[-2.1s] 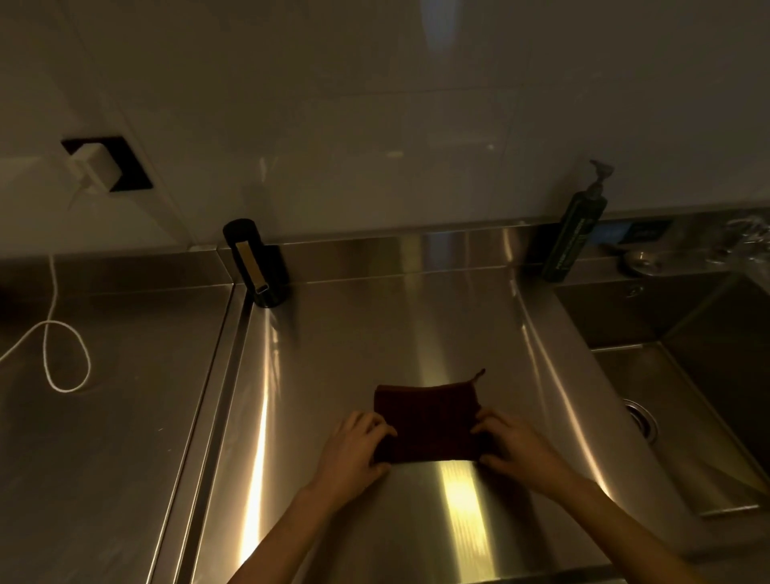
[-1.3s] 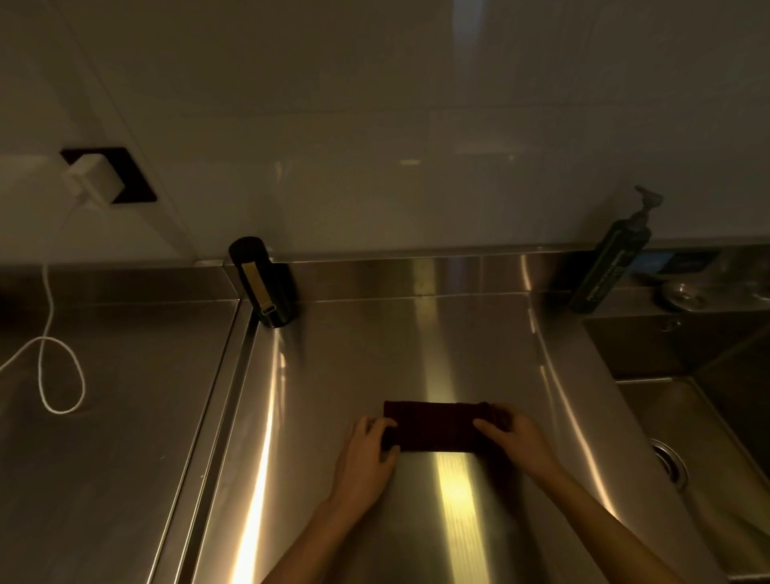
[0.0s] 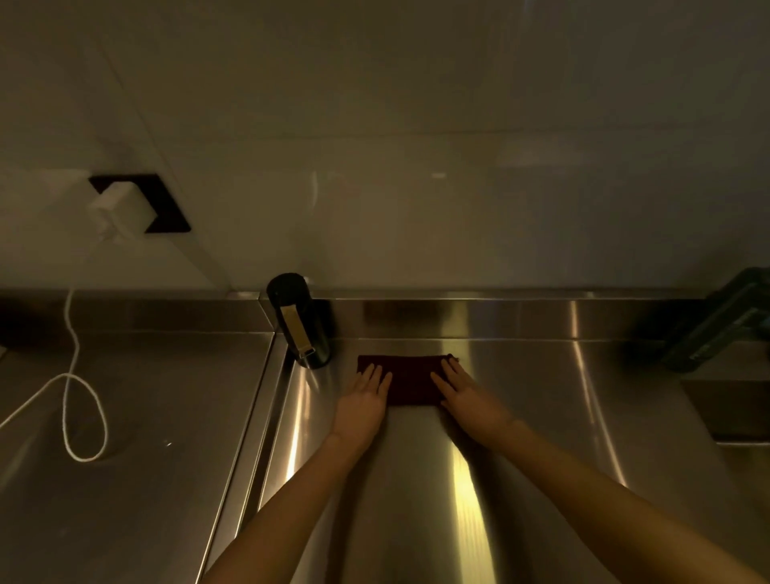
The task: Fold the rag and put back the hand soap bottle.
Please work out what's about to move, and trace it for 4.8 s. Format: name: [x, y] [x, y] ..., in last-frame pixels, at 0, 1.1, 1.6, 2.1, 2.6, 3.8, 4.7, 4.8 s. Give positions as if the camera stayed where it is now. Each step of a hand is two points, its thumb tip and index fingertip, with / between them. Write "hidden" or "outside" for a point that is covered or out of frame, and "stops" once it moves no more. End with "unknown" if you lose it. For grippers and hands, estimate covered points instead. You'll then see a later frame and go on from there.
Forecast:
dark red rag: [408, 379] [378, 354] stops
green pump soap bottle: [719, 323] [719, 323] [719, 323] [718, 319] [680, 333] [448, 323] [441, 321] [441, 321]
left hand: [373, 394]/[386, 362] [469, 394]/[473, 364] [609, 424]/[612, 388] [627, 423]/[624, 390] [632, 440]/[602, 390] [448, 361]/[431, 334] [523, 375]/[511, 353] [600, 370]/[590, 340]
right hand: [440, 393]/[432, 361] [587, 394]/[581, 354] outside [765, 315]/[759, 276] [727, 322]/[723, 283] [436, 305]/[468, 277] [661, 358]/[680, 298] [750, 385]/outside

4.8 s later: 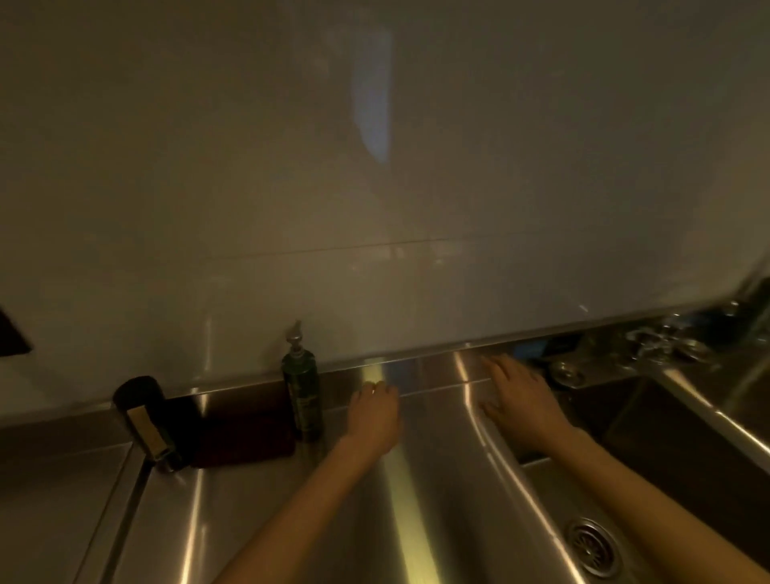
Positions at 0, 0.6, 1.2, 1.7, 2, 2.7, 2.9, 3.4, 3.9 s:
left hand: [399, 409]/[394, 388] [747, 479]/[745, 424] outside outside outside outside outside [768, 348]/[750, 327] [742, 353]/[725, 332]
right hand: [477, 397]/[481, 348] outside outside outside outside outside outside outside outside/[761, 283]

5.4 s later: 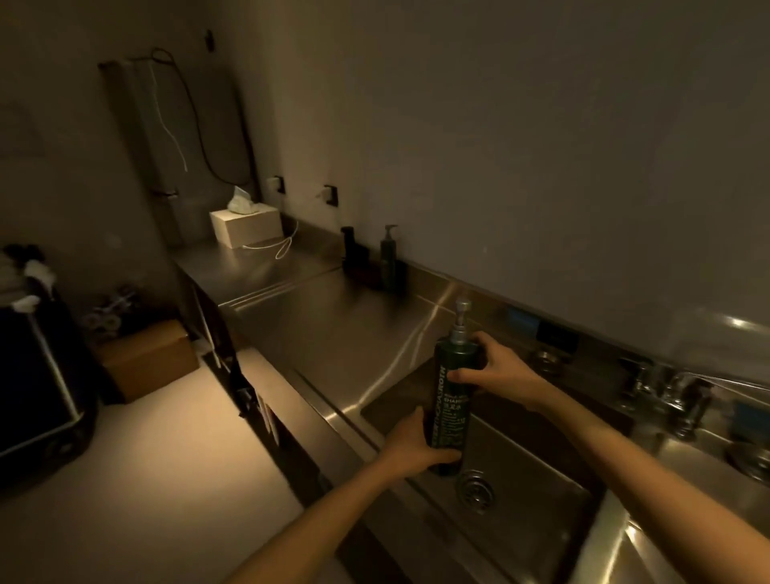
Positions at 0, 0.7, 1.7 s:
green pump soap bottle: [452, 403] [402, 338] [397, 269]
left hand: [460, 457]/[439, 415] [396, 368]/[398, 346] [369, 287]/[373, 288]
right hand: [448, 374]/[455, 341] [392, 301]/[403, 288] [390, 253]/[405, 249]

